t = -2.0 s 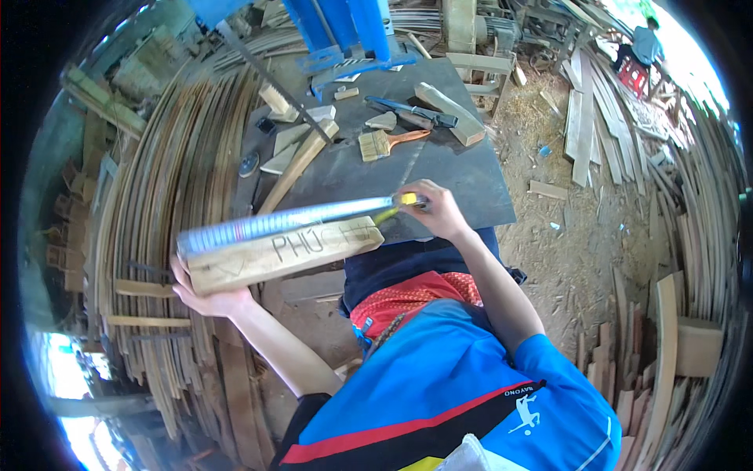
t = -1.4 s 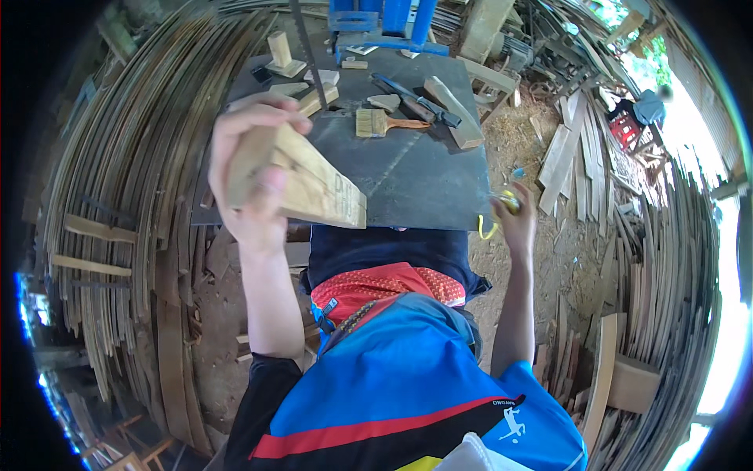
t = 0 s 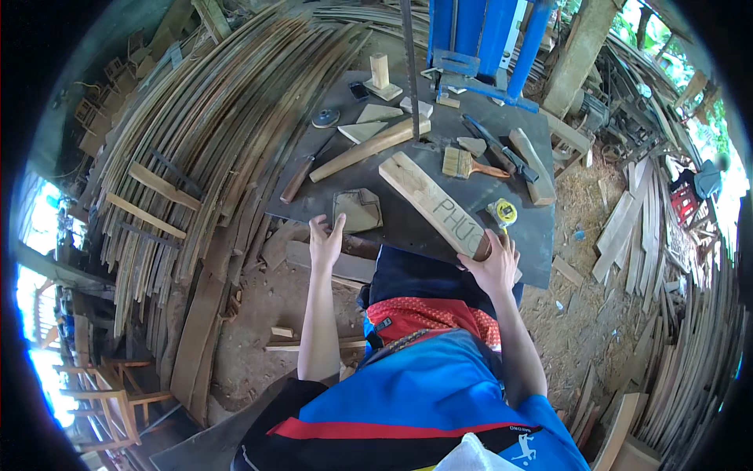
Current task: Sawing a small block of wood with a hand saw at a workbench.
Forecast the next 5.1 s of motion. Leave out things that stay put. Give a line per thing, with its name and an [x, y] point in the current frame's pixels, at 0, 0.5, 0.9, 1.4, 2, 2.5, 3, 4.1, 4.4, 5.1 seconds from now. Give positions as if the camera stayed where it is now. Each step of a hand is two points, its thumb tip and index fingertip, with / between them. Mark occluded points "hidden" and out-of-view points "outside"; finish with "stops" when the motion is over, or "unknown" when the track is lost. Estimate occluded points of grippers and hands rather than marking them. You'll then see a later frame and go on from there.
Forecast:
small wood block with drawn outline: [358, 210] [358, 210] [375, 222] [431, 217] [432, 230] [438, 232] [440, 226] [448, 209] stops
narrow hand saw with dark handle: [500, 147] [500, 147] [500, 147] [500, 147] [500, 147] [498, 144] [490, 217] [473, 223] stops
left hand: [343, 215]/[322, 215] [343, 231]/[346, 238] [347, 221]/[354, 222] [417, 194]/[404, 198] [451, 193]/[438, 196] [453, 189]/[438, 195] [448, 182]/[435, 185] [448, 219]/[437, 202] [456, 218]/[438, 201] [452, 219]/[431, 207]
right hand: [464, 257]/[488, 231] [451, 251]/[473, 227] [456, 246]/[476, 229] [476, 241]/[485, 232] [512, 147]/[511, 141] [511, 161]/[511, 155] [505, 268]/[505, 278] [478, 274]/[486, 278] [481, 273]/[490, 276] [483, 270]/[492, 273]

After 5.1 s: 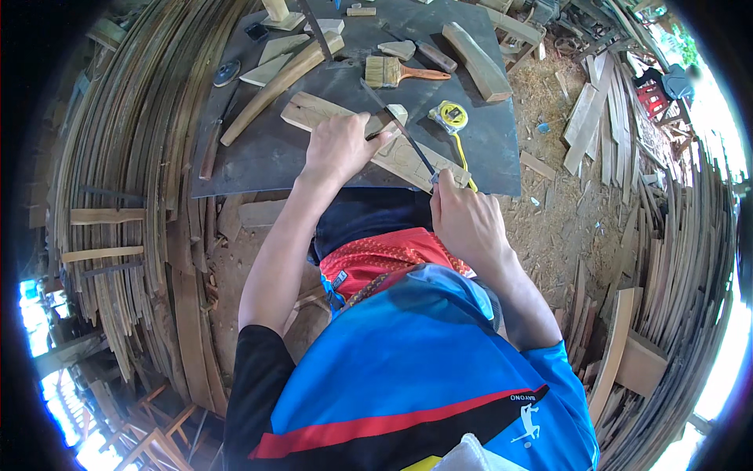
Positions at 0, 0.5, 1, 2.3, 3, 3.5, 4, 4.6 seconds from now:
small wood block with drawn outline: [385, 124] [390, 125] [398, 125] [403, 132] [397, 112] [388, 105] [381, 113] [378, 120]
narrow hand saw with dark handle: [407, 137] [402, 130] [404, 123] [407, 122] [391, 99] [388, 89] [393, 105] [388, 108]
left hand: [388, 137]/[361, 129] [391, 138]/[363, 128] [400, 137]/[373, 131] [405, 143]/[377, 133] [355, 80]/[366, 97] [352, 71]/[358, 86] [383, 115]/[365, 108] [377, 147]/[363, 118]
right hand: [437, 191]/[450, 192] [426, 180]/[440, 181] [436, 181]/[450, 181] [426, 173]/[436, 179] [398, 145]/[413, 145] [394, 137]/[408, 130] [413, 151]/[421, 144] [414, 156]/[420, 149]

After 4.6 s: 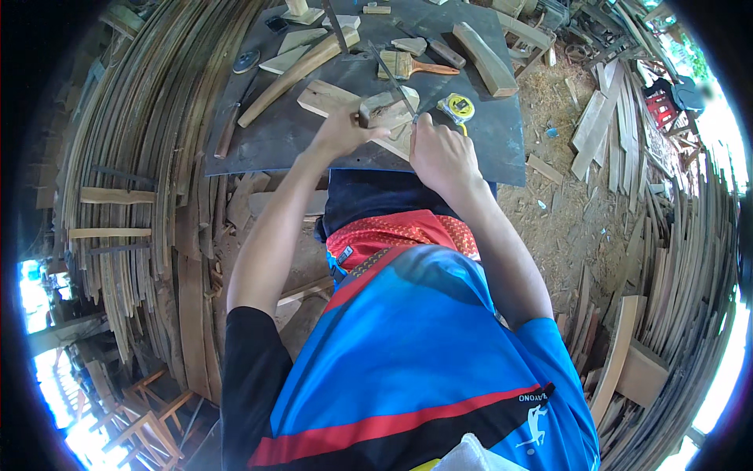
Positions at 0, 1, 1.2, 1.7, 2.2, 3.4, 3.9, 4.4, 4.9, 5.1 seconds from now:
small wood block with drawn outline: [389, 108] [396, 113] [397, 115] [400, 113] [410, 122] [412, 112] [410, 111] [408, 105] [412, 108] [415, 105]
narrow hand saw with dark handle: [400, 92] [409, 98] [406, 98] [410, 97] [415, 92] [414, 99] [417, 107] [423, 114] [412, 85] [421, 105]
left hand: [388, 133]/[376, 106] [397, 126]/[385, 112] [405, 133]/[401, 118] [406, 125]/[398, 112] [410, 128]/[401, 116] [402, 112]/[385, 104] [403, 107]/[385, 96] [402, 99]/[385, 85] stops
right hand: [422, 141]/[429, 135] [426, 138]/[440, 148] [422, 141]/[437, 149] [430, 141]/[444, 149] [432, 134]/[445, 142] [430, 148]/[437, 145] [437, 160]/[442, 160] [443, 166]/[448, 167] [427, 132]/[433, 132] [438, 161]/[443, 160]

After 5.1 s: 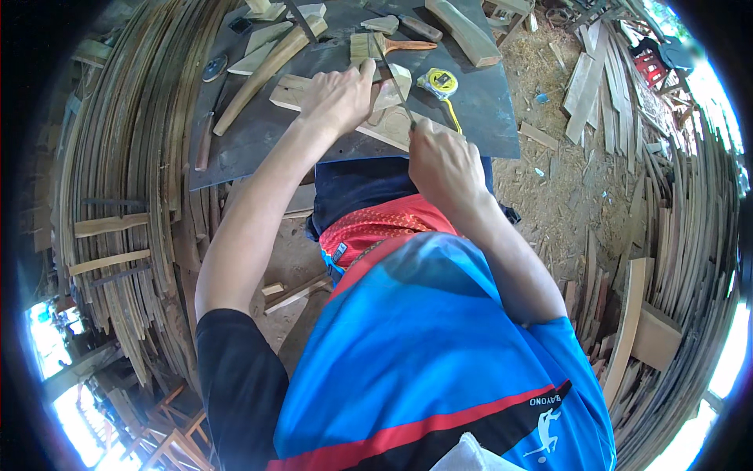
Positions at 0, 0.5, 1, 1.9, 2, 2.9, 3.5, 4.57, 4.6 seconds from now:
narrow hand saw with dark handle: [397, 86] [405, 104] [403, 104] [403, 104] [402, 103] [402, 103] [401, 102] [410, 90] [413, 96]
left hand: [381, 81]/[360, 73] [381, 85]/[364, 73] [380, 86]/[363, 74] [379, 88]/[362, 76] [379, 88]/[362, 76] [380, 88]/[363, 76] [381, 86]/[361, 76] [397, 85]/[376, 71] [397, 83]/[377, 69]
right hand: [422, 144]/[428, 142] [432, 165]/[439, 165] [428, 163]/[438, 165] [423, 159]/[436, 165] [424, 159]/[437, 165] [422, 158]/[436, 166] [426, 163]/[434, 163] [425, 131]/[429, 131] [430, 138]/[433, 138]

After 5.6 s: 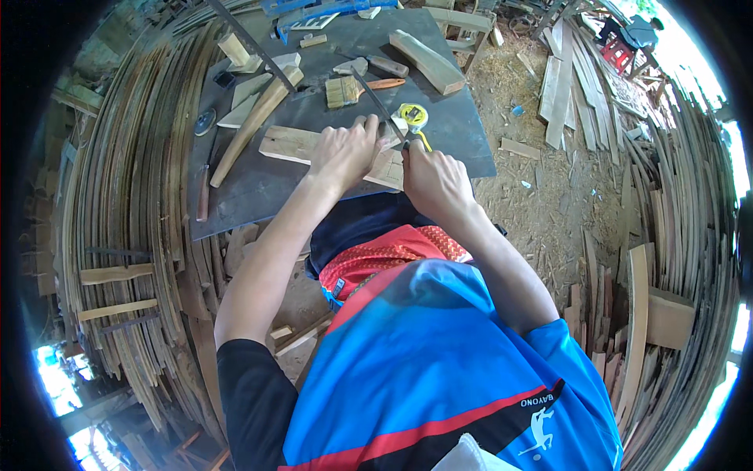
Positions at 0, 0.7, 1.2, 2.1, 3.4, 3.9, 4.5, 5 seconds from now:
narrow hand saw with dark handle: [384, 112] [376, 108] [400, 132] [376, 123] [378, 119] [381, 117] [378, 114] [402, 147]
left hand: [382, 141]/[366, 130] [383, 135]/[364, 127] [381, 118]/[362, 112] [374, 143]/[354, 139] [383, 142]/[363, 138] [387, 144]/[366, 138] [379, 141]/[367, 131] [377, 123]/[360, 111]
right hand: [415, 164]/[421, 162] [402, 153]/[408, 151] [422, 181]/[431, 183] [407, 169]/[417, 171] [398, 165]/[407, 161] [403, 164]/[411, 162] [395, 152]/[407, 155] [424, 193]/[433, 195]

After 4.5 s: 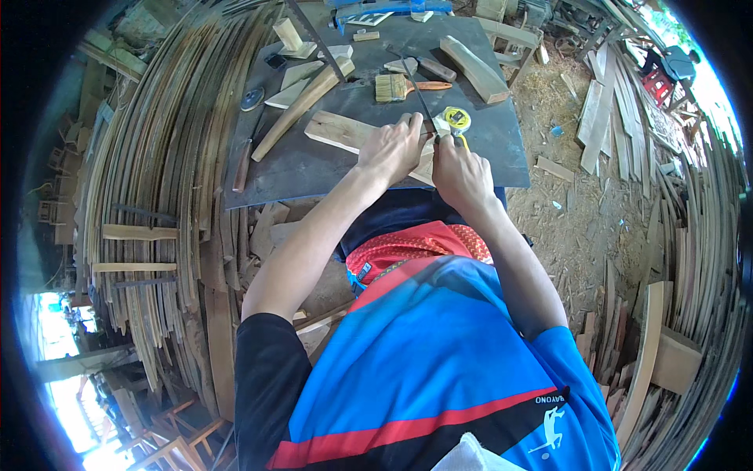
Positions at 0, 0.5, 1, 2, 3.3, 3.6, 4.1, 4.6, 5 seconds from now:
long wooden plank marked PHU: [386, 146] [386, 146] [386, 146] [396, 140] [392, 106] stops
small wood block with drawn outline: [431, 131] [430, 127] [389, 128] [354, 167] [381, 149] [384, 148] [380, 147] [381, 147] [391, 148]
narrow hand saw with dark handle: [426, 111] [445, 144] [508, 177] [459, 173] [383, 143] [374, 132] [366, 128] [366, 129] [384, 138]
left hand: [424, 137]/[413, 125] [423, 119]/[408, 106] [383, 115]/[367, 107] [341, 163]/[330, 156] [378, 151]/[360, 151] [380, 156]/[364, 153] [378, 153]/[359, 151] [376, 151]/[359, 148] [382, 156]/[370, 149]
right hand: [437, 149]/[448, 154] [460, 191]/[468, 195] [518, 226]/[525, 232] [491, 196]/[502, 201] [409, 179]/[423, 182] [401, 164]/[414, 166] [392, 156]/[405, 158] [391, 161]/[403, 162] [410, 182]/[419, 183]

